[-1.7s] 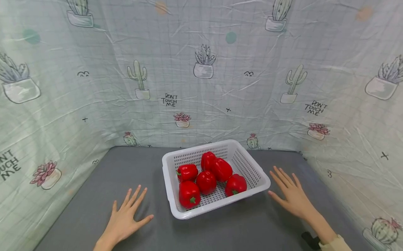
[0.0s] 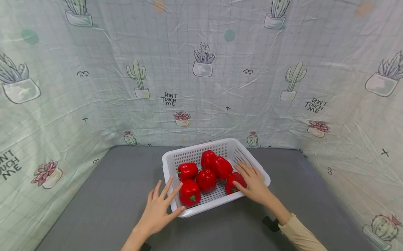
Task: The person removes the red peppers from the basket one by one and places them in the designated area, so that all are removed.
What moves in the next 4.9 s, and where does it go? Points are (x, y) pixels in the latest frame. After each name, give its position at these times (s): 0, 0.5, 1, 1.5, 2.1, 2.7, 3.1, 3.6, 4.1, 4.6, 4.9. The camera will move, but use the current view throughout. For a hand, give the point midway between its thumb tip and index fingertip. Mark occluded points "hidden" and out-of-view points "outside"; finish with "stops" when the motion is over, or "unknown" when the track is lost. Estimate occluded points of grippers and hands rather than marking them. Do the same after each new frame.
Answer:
red bell pepper: (222, 167) (222, 167) (222, 167) (221, 167) (221, 165) (221, 164) (222, 166) (231, 166) (244, 165) (262, 158) (268, 156)
left hand: (182, 196) (184, 197) (184, 198) (184, 198) (184, 198) (184, 198) (184, 198) (184, 198) (174, 183) (171, 168) (171, 162)
right hand: (233, 176) (226, 171) (221, 167) (220, 167) (220, 166) (220, 165) (221, 166) (227, 166) (243, 164) (261, 157) (266, 156)

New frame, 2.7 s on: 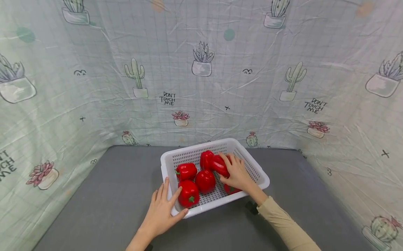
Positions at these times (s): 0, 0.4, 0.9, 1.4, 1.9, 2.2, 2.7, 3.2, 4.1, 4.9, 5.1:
red bell pepper: (220, 165) (221, 167) (230, 167) (243, 166) (261, 159) (267, 157) (272, 155) (272, 153) (269, 155) stops
left hand: (183, 199) (183, 199) (183, 199) (173, 184) (170, 168) (170, 162) stops
right hand: (219, 165) (220, 167) (226, 167) (242, 165) (260, 158) (265, 156) (269, 153) stops

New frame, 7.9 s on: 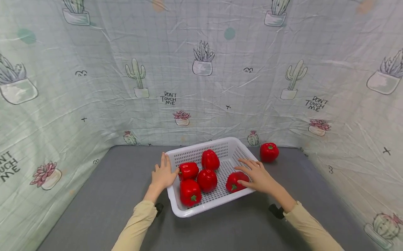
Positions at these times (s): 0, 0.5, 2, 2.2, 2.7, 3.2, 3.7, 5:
red bell pepper: (237, 183) (237, 183) (237, 179) (236, 178) (238, 174) (242, 171) (250, 170) (280, 161)
right hand: (236, 177) (234, 181) (234, 180) (234, 179) (235, 175) (240, 172) (247, 172) (280, 159)

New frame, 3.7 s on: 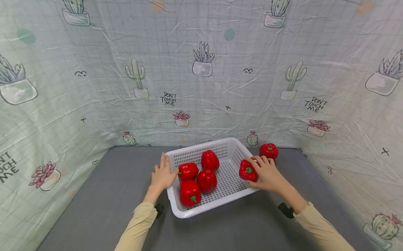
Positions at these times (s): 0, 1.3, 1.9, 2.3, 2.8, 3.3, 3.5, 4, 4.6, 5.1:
red bell pepper: (249, 170) (280, 161) (289, 157) (290, 153) (288, 157) (287, 156) stops
right hand: (247, 172) (279, 160) (290, 154) (290, 148) (286, 152) (286, 157) (288, 157) (284, 154) (282, 154) (277, 151)

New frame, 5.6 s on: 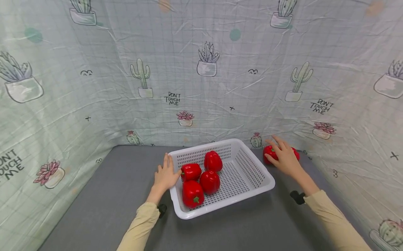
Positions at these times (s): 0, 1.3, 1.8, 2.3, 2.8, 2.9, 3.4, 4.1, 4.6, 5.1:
right hand: (265, 149) (221, 146) (217, 150) (213, 155) (211, 160) (211, 161) (212, 163) (215, 163) (214, 160) (216, 157)

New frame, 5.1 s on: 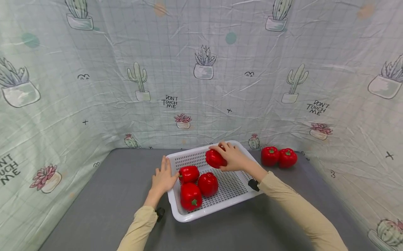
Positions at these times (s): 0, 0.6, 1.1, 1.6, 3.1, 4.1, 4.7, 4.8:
red bell pepper: (216, 158) (229, 159) (241, 161) (251, 164) (284, 169) (279, 168) (277, 170) (277, 171)
right hand: (214, 159) (227, 159) (239, 161) (248, 165) (280, 165) (277, 162) (274, 166) (274, 167)

